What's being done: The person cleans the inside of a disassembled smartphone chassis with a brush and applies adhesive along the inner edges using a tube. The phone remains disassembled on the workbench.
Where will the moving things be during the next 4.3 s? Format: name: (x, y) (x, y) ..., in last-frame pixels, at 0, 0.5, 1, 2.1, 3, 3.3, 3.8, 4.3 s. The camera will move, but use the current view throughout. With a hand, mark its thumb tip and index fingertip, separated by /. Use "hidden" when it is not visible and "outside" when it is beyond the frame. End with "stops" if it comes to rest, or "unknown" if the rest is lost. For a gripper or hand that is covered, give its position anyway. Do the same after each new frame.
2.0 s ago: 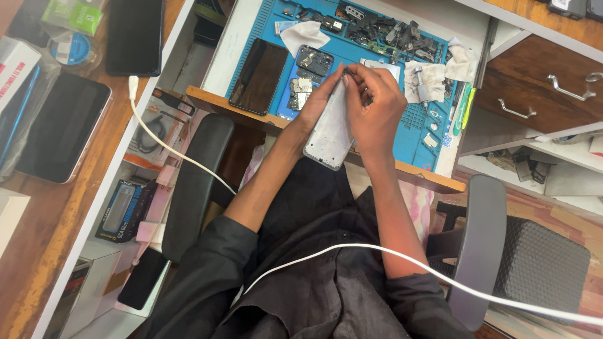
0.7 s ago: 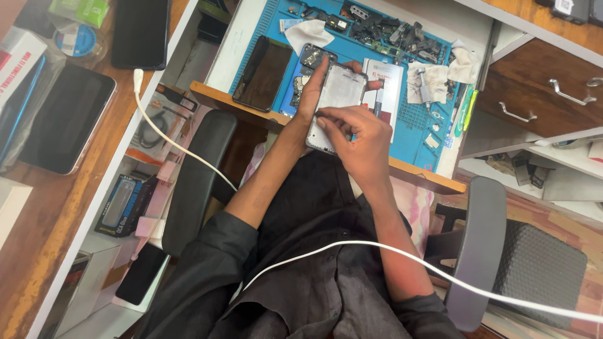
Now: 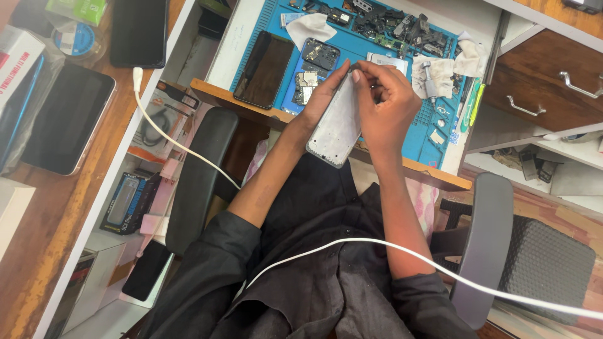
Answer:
silver smartphone chassis: (338, 121) (337, 122) (338, 106) (339, 125) stops
left hand: (346, 64)/(377, 77) (347, 65)/(374, 77) (340, 61)/(359, 80) (349, 65)/(383, 77) (347, 69)/(370, 78) (347, 71)/(372, 78) (348, 70)/(376, 79) (347, 69)/(379, 77)
right hand: (357, 72)/(360, 64) (355, 74)/(359, 66) (319, 128)/(319, 118) (360, 76)/(366, 65) stops

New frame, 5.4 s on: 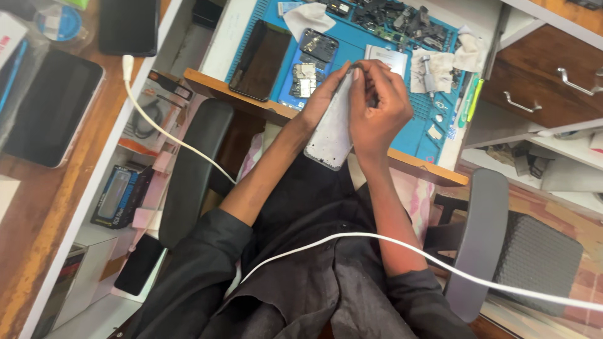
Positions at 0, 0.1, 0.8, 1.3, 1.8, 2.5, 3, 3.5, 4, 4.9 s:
silver smartphone chassis: (334, 122) (334, 123) (337, 123) (338, 120) (338, 121) (340, 95) (341, 98) (344, 99) (344, 103) (346, 97)
left hand: (345, 64)/(368, 74) (345, 67)/(371, 74) (348, 60)/(368, 73) (350, 60)/(380, 73) (348, 64)/(373, 75) (319, 40)/(352, 60) (333, 40)/(359, 62) (340, 45)/(363, 67) (345, 51)/(364, 74) (349, 46)/(368, 72)
right hand: (359, 72)/(365, 62) (359, 71)/(365, 62) (350, 79)/(353, 68) (352, 81)/(359, 69) (352, 80)/(358, 68) (315, 133)/(313, 122) (325, 143)/(312, 136) (332, 142)/(316, 136) (332, 143)/(319, 138) (329, 134)/(314, 127)

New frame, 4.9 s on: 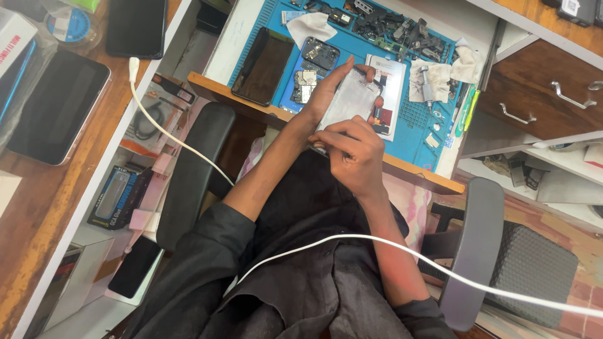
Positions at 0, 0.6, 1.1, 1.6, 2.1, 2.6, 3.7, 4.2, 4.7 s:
right hand: (331, 141)/(316, 134) (324, 142)/(319, 132) (320, 141)/(319, 129) (317, 142)/(319, 130) (318, 140)/(319, 129) (318, 141)/(319, 129) (323, 138)/(313, 129) (327, 143)/(315, 133) (320, 136)/(318, 127)

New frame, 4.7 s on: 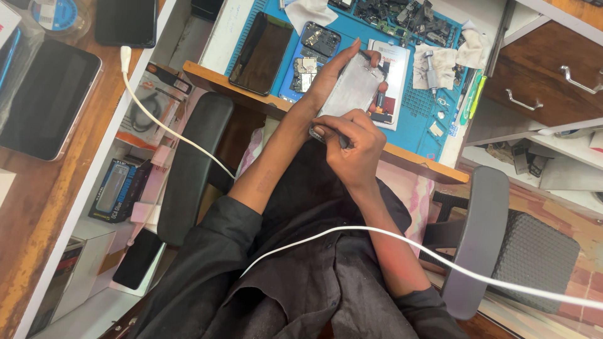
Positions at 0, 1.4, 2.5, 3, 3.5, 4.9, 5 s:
silver smartphone chassis: (349, 96) (338, 96) (352, 110) (394, 113) (470, 138) (492, 152) (491, 152)
small dark scraping tool: (341, 140) (495, 84) hidden hidden hidden hidden hidden
left hand: (356, 40)/(373, 68) (323, 39)/(349, 55) (350, 49)/(391, 63) (384, 53)/(433, 61) (479, 87)/(519, 99) (502, 106)/(533, 117) (499, 106)/(529, 116)
right hand: (321, 126)/(319, 117) (477, 75)/(482, 86) outside outside outside outside outside

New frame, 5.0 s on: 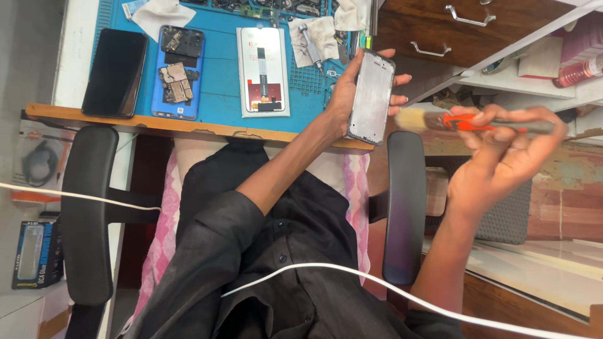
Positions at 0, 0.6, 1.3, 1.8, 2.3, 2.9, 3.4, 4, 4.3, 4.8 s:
silver smartphone chassis: (371, 98) (365, 91) (365, 91) (370, 97) (377, 100) (379, 98) (370, 90) (366, 81) (371, 87) (380, 99)
paintbrush with orange and gray handle: (466, 121) (411, 95) (428, 106) (431, 52) (466, 66) (469, 63) (412, 100) (419, 90) (433, 34) (407, 42)
left hand: (357, 49)/(393, 51) (344, 48)/(379, 44) (345, 46)/(381, 40) (358, 49)/(396, 48) (364, 48)/(406, 57) (365, 48)/(403, 46) (346, 44)/(384, 36) (344, 35)/(379, 28) (348, 37)/(393, 37) (357, 52)/(395, 58)
right hand: (490, 125)/(499, 117) (439, 98)/(445, 90) (458, 94)/(474, 82) (434, 51)/(453, 50) (459, 68)/(476, 70) (469, 70)/(481, 59) (425, 88)/(447, 82) (424, 78)/(446, 59) (448, 33)/(475, 26) (413, 45)/(426, 31)

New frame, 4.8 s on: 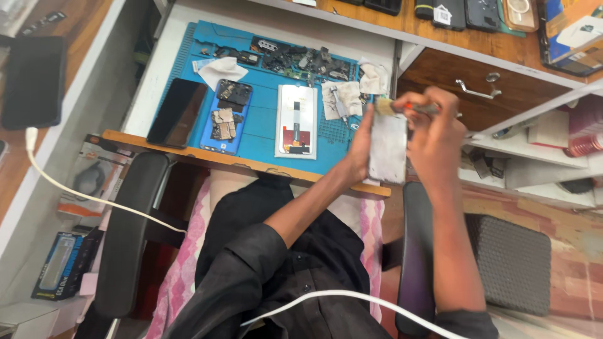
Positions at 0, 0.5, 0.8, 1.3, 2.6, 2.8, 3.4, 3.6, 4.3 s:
silver smartphone chassis: (388, 143) (378, 136) (378, 138) (375, 135) (240, 147) (238, 145) (241, 146) (236, 148) (230, 124)
paintbrush with orange and gray handle: (410, 107) (403, 108) (407, 117) (417, 115) (521, 22) (511, 3) (478, 31) (478, 31) hidden
left hand: (367, 103)/(401, 109) (354, 96)/(392, 89) (357, 96)/(390, 86) (347, 95)/(380, 85) (201, 115)/(232, 90) (200, 114)/(233, 89) (214, 108)/(249, 93) (207, 109)/(244, 92) (231, 147)/(214, 99)
right hand: (415, 103)/(426, 93) (408, 98)/(422, 85) (411, 108)/(427, 95) (430, 104)/(445, 86) (512, 42)/(526, 32) (474, 45)/(496, 23) (279, 127)/(292, 107) (278, 114)/(287, 100) (251, 149)/(248, 128)

